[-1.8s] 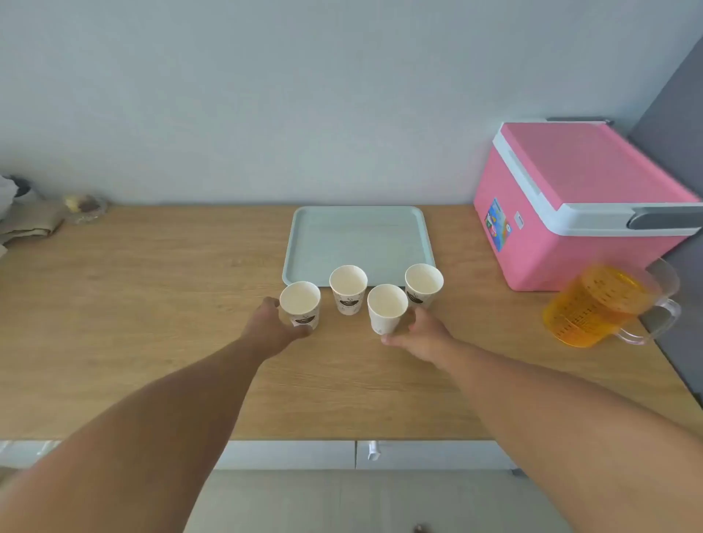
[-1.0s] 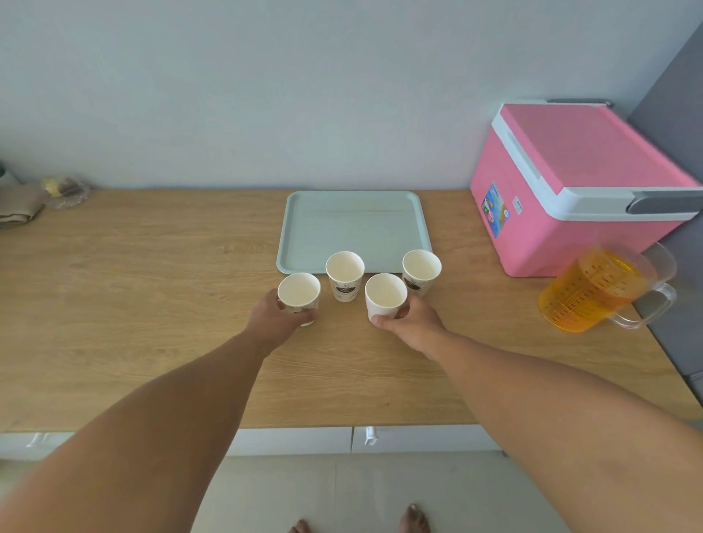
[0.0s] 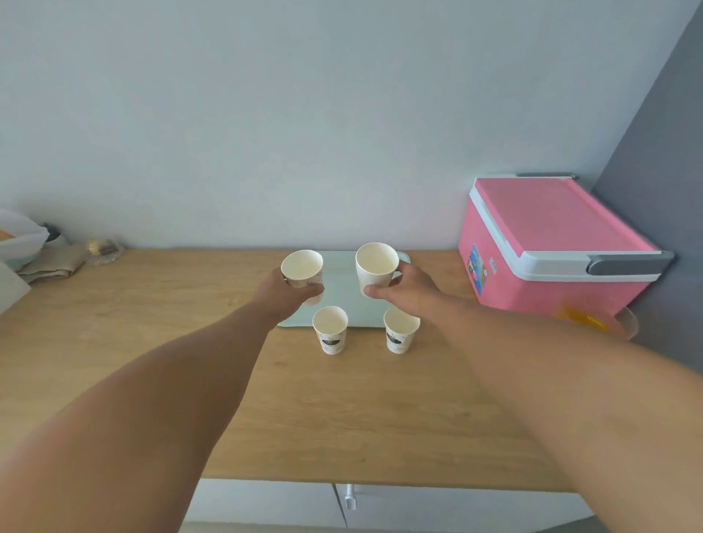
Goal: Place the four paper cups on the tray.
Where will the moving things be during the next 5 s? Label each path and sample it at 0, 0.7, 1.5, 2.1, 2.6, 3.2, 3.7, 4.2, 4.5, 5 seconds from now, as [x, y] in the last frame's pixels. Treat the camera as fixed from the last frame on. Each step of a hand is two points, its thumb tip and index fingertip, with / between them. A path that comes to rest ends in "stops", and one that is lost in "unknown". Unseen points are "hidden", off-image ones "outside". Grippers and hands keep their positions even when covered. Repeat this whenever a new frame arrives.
white paper cup: [303, 274] [315, 259] [328, 257] stops
white paper cup: [331, 329] [331, 329] [331, 329] [331, 329] [331, 329] [331, 329] [331, 329] [330, 325] [332, 329] [319, 301]
white paper cup: [400, 329] [400, 329] [400, 329] [400, 329] [400, 329] [400, 329] [400, 329] [401, 325] [388, 323] [374, 294]
left hand: [322, 287]/[306, 272] [325, 271]/[317, 263] [338, 268]/[327, 261] [338, 274]/[323, 264] [310, 287]/[293, 280] [297, 322]/[283, 311] [302, 356]/[286, 336] [342, 344]/[317, 319] [346, 339]/[326, 318] [335, 307]/[312, 293]
right hand: [365, 287]/[379, 269] [364, 273]/[379, 264] [363, 271]/[375, 262] [363, 275]/[376, 269] [377, 276]/[394, 270] [427, 303]/[436, 299] [404, 352]/[430, 335] [384, 343]/[405, 327] [373, 337]/[390, 323] [360, 305]/[374, 292]

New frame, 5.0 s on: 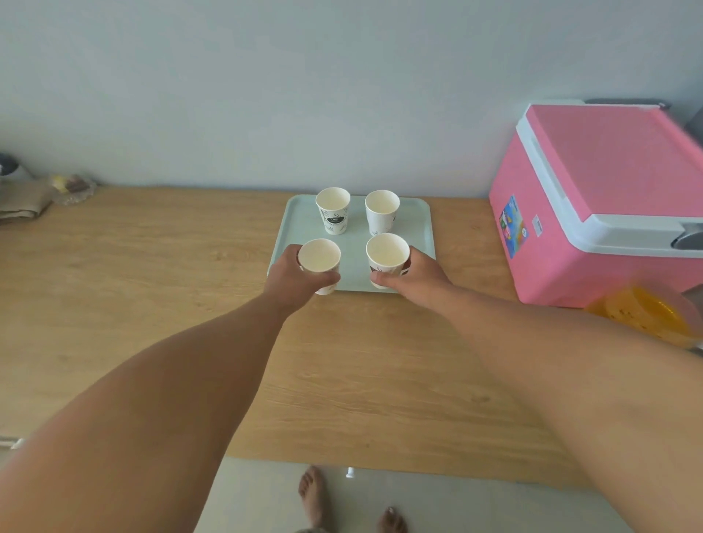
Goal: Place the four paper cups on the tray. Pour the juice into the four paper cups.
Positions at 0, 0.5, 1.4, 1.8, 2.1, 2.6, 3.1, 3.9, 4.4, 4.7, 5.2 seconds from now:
white paper cup: [321, 264] [329, 238] stops
white paper cup: [387, 258] [384, 243] [378, 242] stops
clear measuring pitcher: [648, 313] [648, 313] [648, 313] [648, 313] [648, 313] [648, 313] [648, 313] [631, 328] [621, 342] [593, 341] [470, 318]
left hand: [339, 273]/[312, 253] [342, 250]/[324, 230] [331, 269]/[309, 249] [316, 281]/[304, 271] [347, 307]/[338, 286] [420, 335]/[414, 317] [558, 345]/[531, 324] [604, 283]/[606, 286] [590, 292]/[588, 299] [561, 287]/[566, 300] [435, 263]/[452, 281]
right hand: [370, 273]/[387, 254] [367, 254]/[387, 242] [368, 265]/[392, 248] [386, 275]/[412, 251] [409, 294]/[433, 278] [504, 373]/[539, 362] [700, 396]/[690, 405] outside/[680, 366] outside/[673, 384] [675, 349]/[651, 387] [526, 311]/[507, 347]

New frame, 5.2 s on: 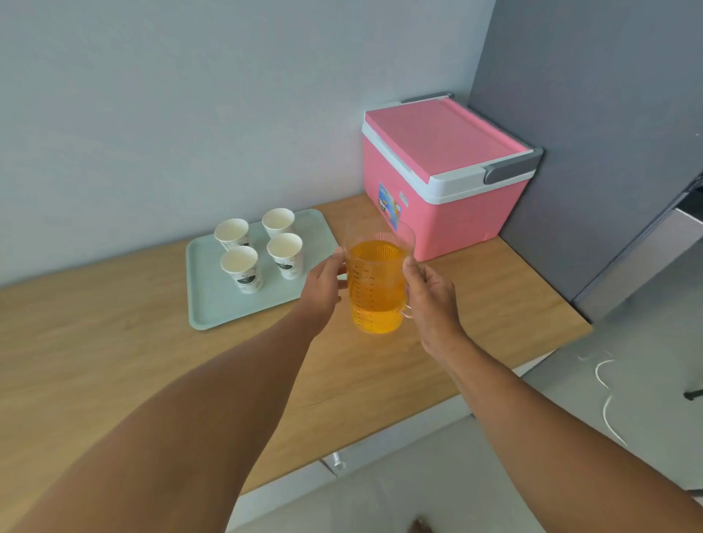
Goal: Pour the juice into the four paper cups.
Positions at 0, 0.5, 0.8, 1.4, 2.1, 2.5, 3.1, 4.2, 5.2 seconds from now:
white paper cup: [243, 268] [243, 268] [243, 268] [243, 268] [244, 288] [264, 310] [329, 333] [275, 286] [244, 264]
clear measuring pitcher: [378, 279] [304, 303] [299, 306] [276, 304] [285, 325] [324, 350] [405, 387] [324, 329] [316, 312]
left hand: [336, 247]/[356, 258] [250, 277]/[269, 287] [230, 302]/[223, 301] [250, 278]/[221, 262] [250, 305]/[238, 274] [269, 333]/[261, 295] [333, 360]/[327, 318] [284, 298]/[267, 272] [254, 272]/[233, 250]
right hand: [407, 253]/[408, 286] [317, 276]/[328, 311] [311, 274]/[324, 309] [285, 282]/[302, 323] [266, 277]/[303, 314] [304, 293]/[329, 323] [391, 324]/[426, 361] [348, 292]/[351, 331] [331, 291]/[330, 328]

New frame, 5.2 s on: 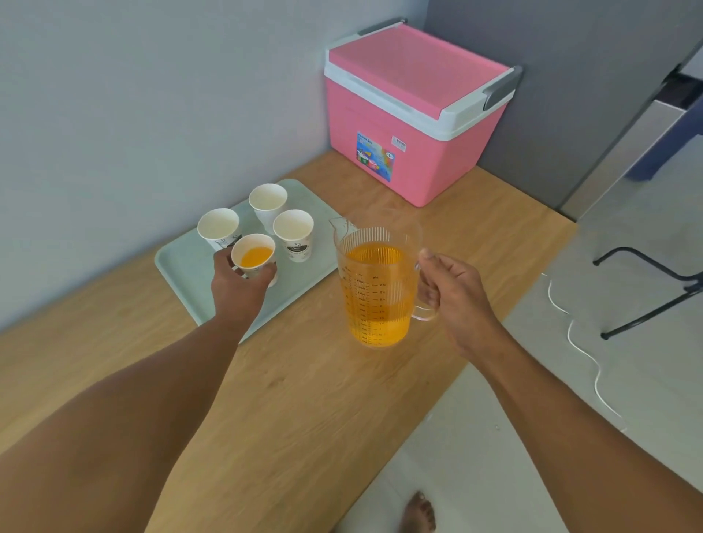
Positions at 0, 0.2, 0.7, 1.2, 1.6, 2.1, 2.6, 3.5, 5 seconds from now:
white paper cup: [294, 234] [294, 234] [294, 234] [294, 234] [298, 222] [325, 252] [322, 297] [424, 298] [307, 233]
clear measuring pitcher: [379, 282] [381, 284] [417, 292] [447, 277] [441, 271] [421, 279] [416, 318] [548, 346] [408, 260]
left hand: [275, 263]/[236, 246] [277, 265]/[237, 252] [304, 277]/[272, 282] [329, 238]/[293, 242] [325, 221]/[286, 226] [350, 258]/[312, 246] [348, 306]/[310, 284] [443, 314]/[417, 283] [332, 236]/[297, 228]
right hand: [420, 253]/[427, 291] [421, 254]/[429, 285] [457, 259]/[470, 291] [487, 250]/[505, 286] [480, 245]/[489, 278] [441, 230]/[461, 267] [393, 252]/[424, 275] [526, 266]/[563, 295] [442, 221]/[465, 256]

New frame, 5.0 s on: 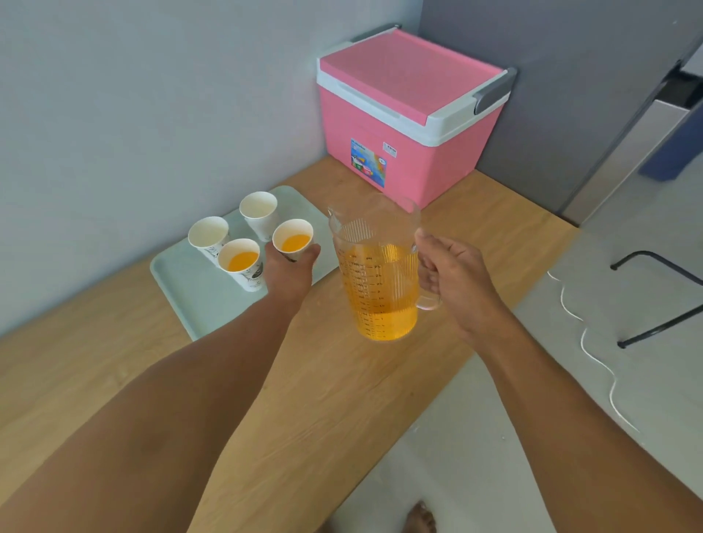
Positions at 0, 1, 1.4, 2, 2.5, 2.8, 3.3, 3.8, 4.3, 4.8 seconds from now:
white paper cup: [209, 237] [209, 237] [209, 237] [209, 237] [201, 236] [171, 265] [223, 324] [331, 315] [393, 305] [424, 307]
clear measuring pitcher: [379, 271] [379, 271] [311, 292] [262, 306] [266, 307] [251, 312] [294, 346] [423, 338] [503, 342] [551, 362]
left hand: [317, 244]/[285, 236] [311, 261]/[283, 259] [232, 312]/[215, 302] [222, 265]/[187, 240] [222, 245]/[189, 227] [196, 274]/[158, 257] [251, 334]/[212, 310] [354, 334]/[323, 301] [411, 329]/[387, 290] [442, 332]/[421, 293]
right hand: [415, 231]/[435, 267] [413, 238]/[434, 272] [347, 252]/[358, 291] [299, 267]/[309, 305] [300, 270]/[315, 307] [282, 266]/[294, 304] [272, 282]/[321, 311] [382, 267]/[427, 284] [473, 267]/[511, 288] [521, 274]/[562, 305]

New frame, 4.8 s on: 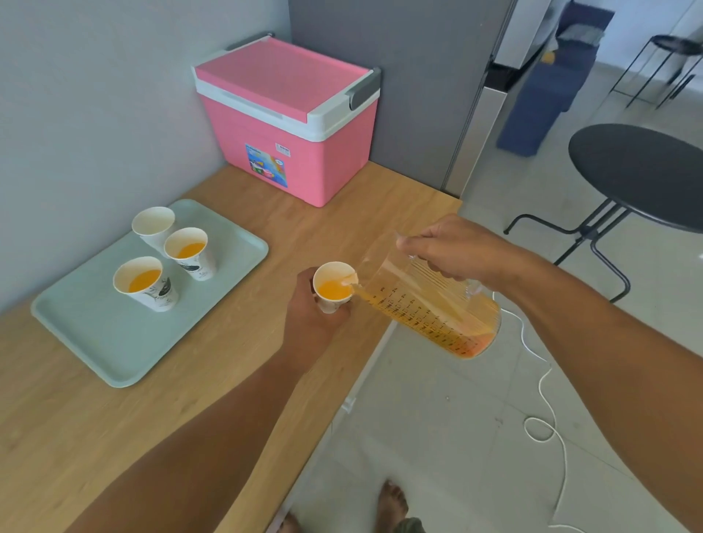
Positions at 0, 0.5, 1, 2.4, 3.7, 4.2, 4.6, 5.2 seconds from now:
white paper cup: [334, 286] [313, 294] [207, 321] [98, 257] [106, 255] stops
white paper cup: [155, 227] [155, 227] [155, 227] [155, 227] [155, 227] [154, 216] [70, 174] [222, 296]
clear measuring pitcher: [429, 301] [403, 306] [286, 333] [233, 284] [245, 278] [264, 273] [267, 271] [334, 301]
left hand: [353, 304]/[328, 273] [335, 311]/[307, 281] [242, 328]/[199, 306] [132, 267]/[92, 254] [117, 223]/[102, 186] [163, 238]/[152, 198] [100, 198]/[41, 151] [246, 316]/[208, 271]
right hand: [394, 235]/[429, 253] [371, 245]/[406, 263] [292, 265]/[323, 282] [260, 246]/[284, 270] [274, 243]/[295, 267] [295, 243]/[313, 266] [297, 234]/[322, 259] [342, 253]/[380, 271]

